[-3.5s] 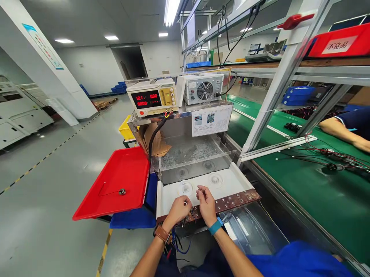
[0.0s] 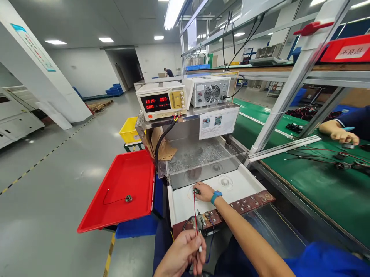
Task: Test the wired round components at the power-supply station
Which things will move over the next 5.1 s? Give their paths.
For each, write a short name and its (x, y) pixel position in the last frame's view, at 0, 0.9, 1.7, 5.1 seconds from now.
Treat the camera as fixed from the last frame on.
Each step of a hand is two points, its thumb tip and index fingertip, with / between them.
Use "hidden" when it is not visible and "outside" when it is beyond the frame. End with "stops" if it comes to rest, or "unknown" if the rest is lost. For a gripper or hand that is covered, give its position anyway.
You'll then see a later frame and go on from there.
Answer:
left hand: (202, 233)/(204, 244) (208, 204)/(207, 211) (207, 205)/(205, 211) (228, 196)/(222, 188)
right hand: (196, 194)/(192, 188) (197, 194)/(196, 190) (197, 194)/(195, 190) outside

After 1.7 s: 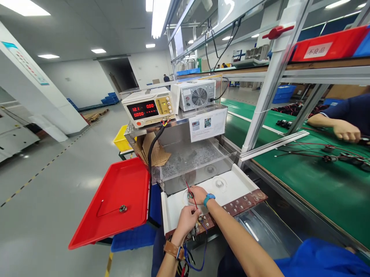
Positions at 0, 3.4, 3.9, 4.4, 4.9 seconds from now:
round component with red and black wire: hidden outside (192, 193) (188, 195) (191, 195)
left hand: (200, 210)/(199, 217) (217, 200)/(212, 192) (166, 215)/(167, 223) (186, 253)/(190, 266) (201, 206)/(200, 209)
right hand: (191, 200)/(190, 195) outside (190, 197)/(191, 190) stops

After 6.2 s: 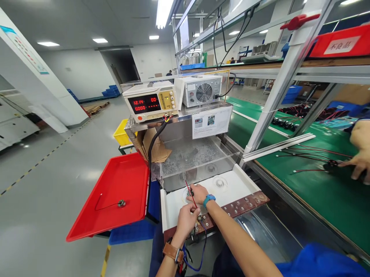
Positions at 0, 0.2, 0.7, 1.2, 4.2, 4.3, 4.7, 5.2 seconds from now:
round component with red and black wire: hidden hidden hidden hidden outside outside (198, 193) (189, 194)
right hand: (188, 198)/(190, 190) (188, 198)/(190, 191) (188, 198)/(190, 191) (188, 198)/(189, 191) outside outside (194, 198)/(196, 191) (186, 199)/(191, 190)

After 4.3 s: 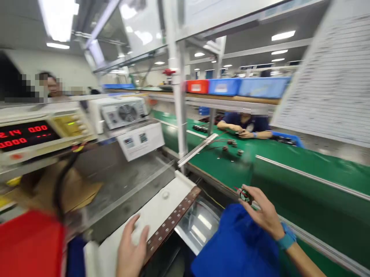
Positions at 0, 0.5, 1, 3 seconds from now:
round component with red and black wire: (245, 196) (131, 224) (131, 229) (131, 229)
left hand: (144, 227)/(137, 214) outside unknown
right hand: (244, 201)/(243, 188) (129, 232)/(131, 222) (127, 238)/(134, 223) (131, 237)/(133, 224)

